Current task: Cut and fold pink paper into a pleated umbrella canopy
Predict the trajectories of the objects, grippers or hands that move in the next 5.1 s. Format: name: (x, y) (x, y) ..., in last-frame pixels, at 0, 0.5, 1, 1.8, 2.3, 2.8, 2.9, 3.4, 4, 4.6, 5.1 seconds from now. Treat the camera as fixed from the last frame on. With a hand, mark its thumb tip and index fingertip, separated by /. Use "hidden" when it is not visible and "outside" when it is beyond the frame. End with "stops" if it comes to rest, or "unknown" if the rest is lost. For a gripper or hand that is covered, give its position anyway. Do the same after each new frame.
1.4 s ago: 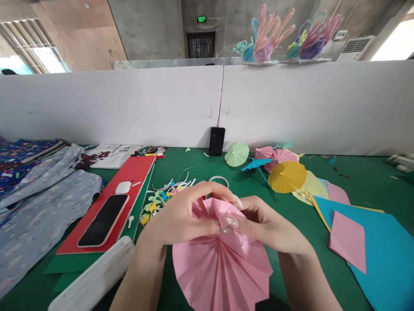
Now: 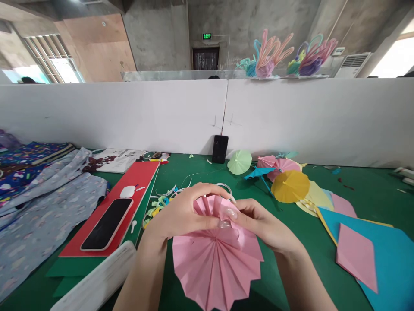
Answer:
pink pleated paper canopy: (217, 247) (219, 247) (221, 241) (219, 245) (221, 244) (224, 245) (224, 245) (224, 247) (227, 255) stops
left hand: (223, 222)/(231, 200) (227, 221)/(232, 204) (228, 219)/(229, 191) (216, 213)/(231, 191) (220, 217)/(233, 193) (222, 217)/(231, 193) (223, 217)/(231, 192) (222, 211)/(233, 195) (231, 227)/(237, 196) (229, 233)/(239, 197) (223, 225)/(236, 198)
right hand: (226, 212)/(232, 232) (228, 214)/(237, 235) (231, 207)/(236, 230) (229, 197)/(238, 217) (229, 195)/(235, 215) (230, 194)/(238, 219) (230, 194)/(239, 220) (230, 196)/(235, 219) (230, 202)/(246, 224) (232, 202)/(246, 226) (231, 206)/(243, 231)

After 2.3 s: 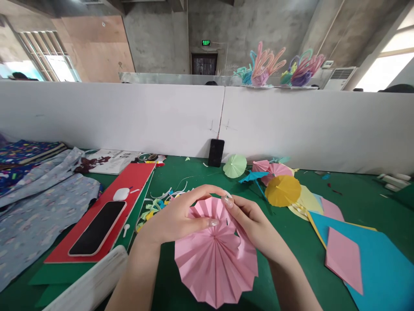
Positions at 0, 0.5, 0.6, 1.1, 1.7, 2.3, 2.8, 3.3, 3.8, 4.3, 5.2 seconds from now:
pink pleated paper canopy: (215, 247) (218, 248) (218, 248) (218, 249) (221, 258) (220, 257) (219, 259) (215, 260) (211, 260) (208, 260) (216, 236)
left hand: (215, 220)/(227, 197) (217, 220)/(226, 196) (218, 220)/(226, 196) (217, 214)/(228, 198) (225, 230)/(232, 199) (223, 236)/(233, 200) (217, 228)/(231, 202) (215, 232)/(232, 205) (220, 233)/(233, 203) (222, 233)/(232, 195) (210, 211)/(223, 195)
right hand: (224, 198)/(229, 218) (225, 197)/(232, 222) (225, 197)/(233, 223) (225, 200)/(229, 222) (225, 206)/(240, 227) (227, 205)/(240, 229) (225, 209)/(237, 233) (219, 227)/(237, 242) (216, 234)/(235, 244) (214, 230)/(233, 242) (230, 204)/(234, 215)

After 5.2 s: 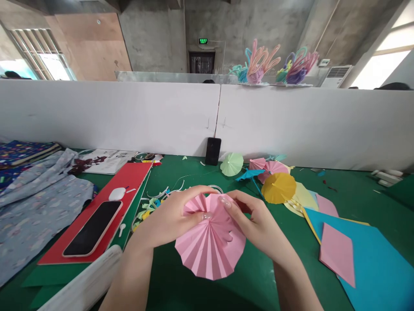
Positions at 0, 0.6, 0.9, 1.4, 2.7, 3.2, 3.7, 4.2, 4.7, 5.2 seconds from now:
pink pleated paper canopy: (210, 233) (209, 229) (211, 236) (208, 248) (205, 256) (197, 256) (200, 257) (195, 258) (196, 256) (223, 223)
left hand: (203, 209)/(217, 193) (207, 207)/(213, 179) (213, 220)/(216, 180) (212, 221)/(214, 184) (211, 226)/(223, 194) (205, 224)/(221, 194) (208, 226)/(220, 195) (207, 226)/(221, 192) (208, 223)/(220, 191) (134, 193)/(132, 200)
right hand: (224, 201)/(227, 212) (224, 203)/(236, 223) (223, 200)/(227, 219) (222, 205)/(220, 219) (217, 216)/(214, 200) (212, 223)/(210, 194) (210, 221)/(208, 191) (206, 228)/(204, 191) (205, 230)/(204, 200) (225, 204)/(232, 205)

